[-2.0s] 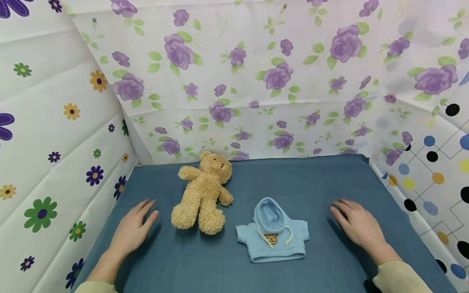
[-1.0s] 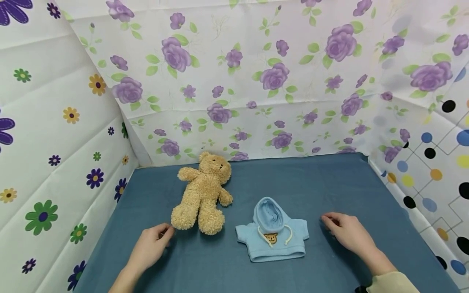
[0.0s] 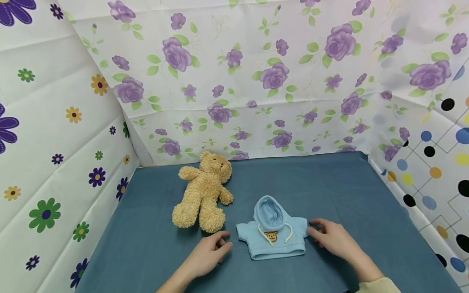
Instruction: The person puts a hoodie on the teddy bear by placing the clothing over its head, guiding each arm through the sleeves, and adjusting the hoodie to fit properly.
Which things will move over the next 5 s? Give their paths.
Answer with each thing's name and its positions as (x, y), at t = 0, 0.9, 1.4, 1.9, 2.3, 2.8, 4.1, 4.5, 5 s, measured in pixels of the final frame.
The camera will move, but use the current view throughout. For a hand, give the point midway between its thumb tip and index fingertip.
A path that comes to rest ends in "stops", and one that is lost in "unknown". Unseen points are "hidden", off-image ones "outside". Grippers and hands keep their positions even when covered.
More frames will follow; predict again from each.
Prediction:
small light blue hoodie: (272, 234) (273, 233) (272, 234) (272, 233) (272, 233) (272, 228) (246, 184) (229, 165) (222, 157)
left hand: (229, 235) (239, 225) (243, 230) (243, 219) (244, 222) (246, 217) (219, 175) (207, 154) (202, 144)
right hand: (302, 223) (299, 223) (297, 229) (295, 223) (291, 222) (288, 219) (266, 181) (248, 165) (239, 159)

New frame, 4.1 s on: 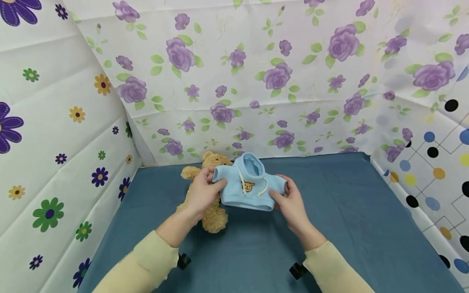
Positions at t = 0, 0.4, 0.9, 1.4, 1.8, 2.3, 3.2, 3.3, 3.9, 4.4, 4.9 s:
tan teddy bear: (210, 199) (210, 199) (210, 199) (210, 199) (210, 199) (207, 187) (212, 190) (215, 192) (239, 203) (248, 208) (246, 208)
small light blue hoodie: (249, 185) (232, 165) (224, 157) (224, 162) (221, 163) (219, 163) (221, 166) (224, 166) (243, 173) (249, 179) (247, 179)
left hand: (222, 175) (210, 154) (204, 144) (202, 156) (201, 163) (199, 163) (202, 170) (204, 174) (225, 184) (229, 190) (228, 189)
right hand: (269, 181) (251, 166) (242, 159) (238, 172) (236, 176) (229, 177) (231, 180) (234, 181) (256, 187) (265, 191) (267, 191)

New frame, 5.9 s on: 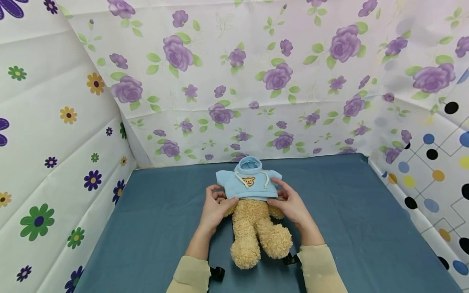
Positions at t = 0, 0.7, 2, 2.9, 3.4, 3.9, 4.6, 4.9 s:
small light blue hoodie: (249, 181) (247, 181) (253, 166) (254, 167) (253, 168) stops
left hand: (227, 190) (233, 190) (239, 165) (236, 169) (235, 179) (240, 175) (241, 182) (240, 185)
right hand: (267, 187) (262, 189) (266, 169) (268, 175) (268, 180) (268, 179) (262, 184) (260, 186)

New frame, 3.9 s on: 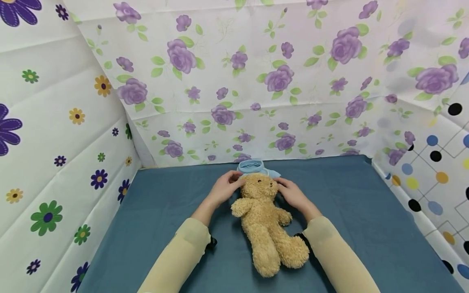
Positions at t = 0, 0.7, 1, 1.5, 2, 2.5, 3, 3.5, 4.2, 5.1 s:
small light blue hoodie: (254, 168) (253, 170) (252, 170) (251, 174) (250, 179) (253, 178) (252, 179) stops
left hand: (242, 176) (243, 182) (242, 186) (238, 189) (235, 192) (236, 189) (236, 189) (236, 190) (234, 194) (236, 194)
right hand: (270, 180) (263, 184) (262, 186) (259, 186) (260, 190) stops

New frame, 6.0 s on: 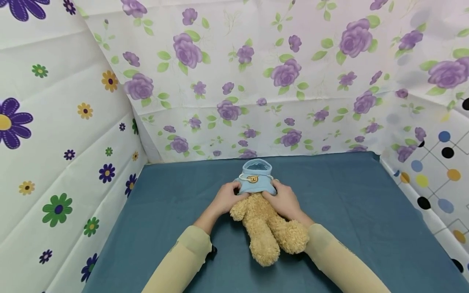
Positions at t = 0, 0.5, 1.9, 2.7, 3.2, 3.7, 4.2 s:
tan teddy bear: (259, 210) (259, 211) (255, 208) (250, 206) stops

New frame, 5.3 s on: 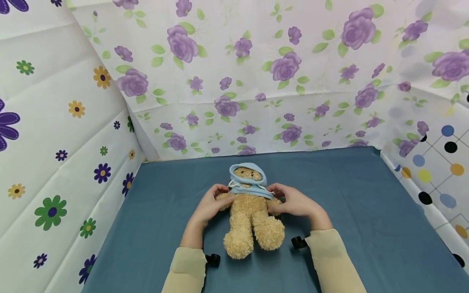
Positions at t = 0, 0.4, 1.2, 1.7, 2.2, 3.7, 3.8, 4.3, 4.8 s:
left hand: (230, 191) (226, 190) (233, 194) (229, 201) (224, 200) (229, 192) (227, 195) (230, 199) (223, 197)
right hand: (263, 197) (266, 199) (265, 201) (263, 201) (255, 200) (260, 197) (261, 198) (259, 197) (255, 200)

